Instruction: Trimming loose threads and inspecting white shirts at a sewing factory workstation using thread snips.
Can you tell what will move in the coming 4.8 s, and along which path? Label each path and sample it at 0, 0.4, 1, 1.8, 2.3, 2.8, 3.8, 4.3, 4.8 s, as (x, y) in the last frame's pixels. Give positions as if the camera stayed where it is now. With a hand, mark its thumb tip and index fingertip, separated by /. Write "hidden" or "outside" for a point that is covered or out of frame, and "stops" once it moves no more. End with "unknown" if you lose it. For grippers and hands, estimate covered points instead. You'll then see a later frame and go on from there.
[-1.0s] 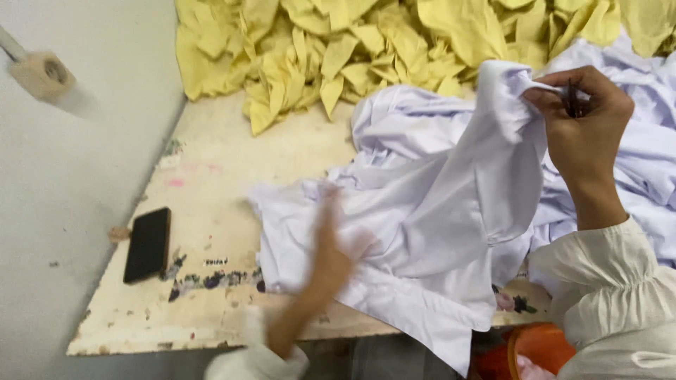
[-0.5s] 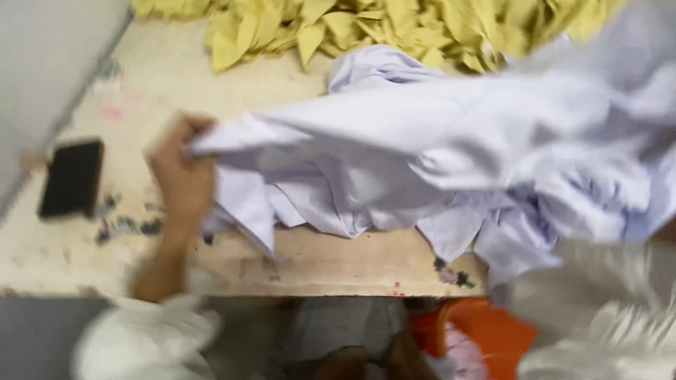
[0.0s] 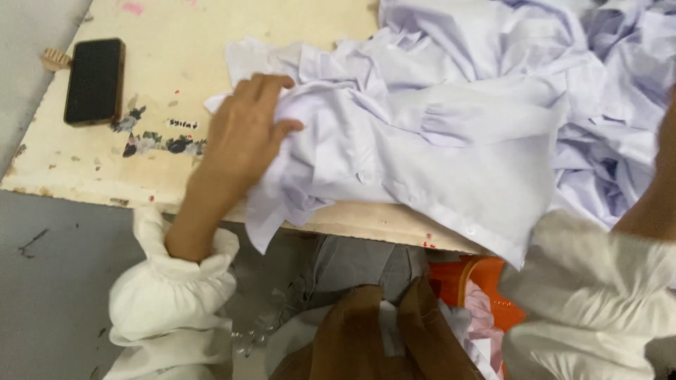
white shirt: (423, 142) (406, 144) (411, 162) (422, 174) (423, 174) (417, 178) (425, 175) (422, 177) (416, 176)
dark thread snips: (494, 182) (437, 223) (432, 252) (447, 258) (447, 259) (445, 292) (445, 270) (477, 241) (468, 213)
left hand: (298, 117)/(286, 82) (342, 156)/(312, 145) (372, 234)/(360, 209) (389, 233)/(372, 202) (390, 232)/(376, 204) (367, 226)/(362, 195) (397, 238)/(403, 233) (304, 222)/(315, 187) (368, 235)/(370, 217)
right hand: (642, 105)/(645, 55) (425, 225)/(411, 206) (404, 232)/(403, 222) (432, 261)/(442, 248) (430, 254)/(434, 251) (434, 281)/(426, 259) (425, 245)/(425, 244) (449, 221)/(457, 224) (440, 202)/(439, 195)

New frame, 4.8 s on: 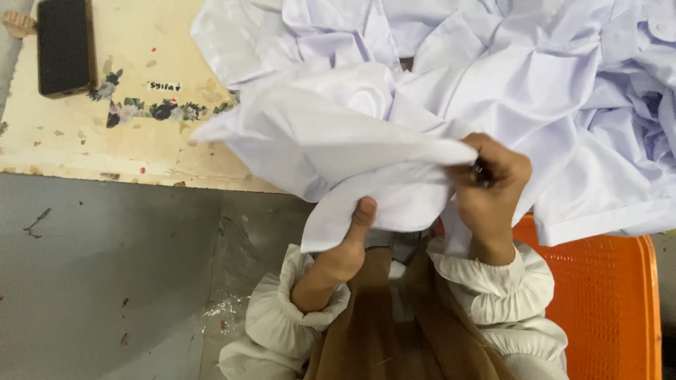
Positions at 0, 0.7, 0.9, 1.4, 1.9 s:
white shirt: (423, 132) (427, 136) (426, 130) (419, 134) (445, 133)
dark thread snips: (482, 171) (494, 138) (438, 197) (502, 224) (527, 213)
left hand: (369, 201)/(372, 181) (380, 207)/(371, 209) (394, 221)/(394, 223) (397, 222)/(400, 202) (369, 204)/(386, 201)
right hand: (450, 161)/(448, 153) (469, 118)/(479, 104) (427, 179)/(420, 159) (472, 210)/(454, 199) (493, 186)/(486, 193)

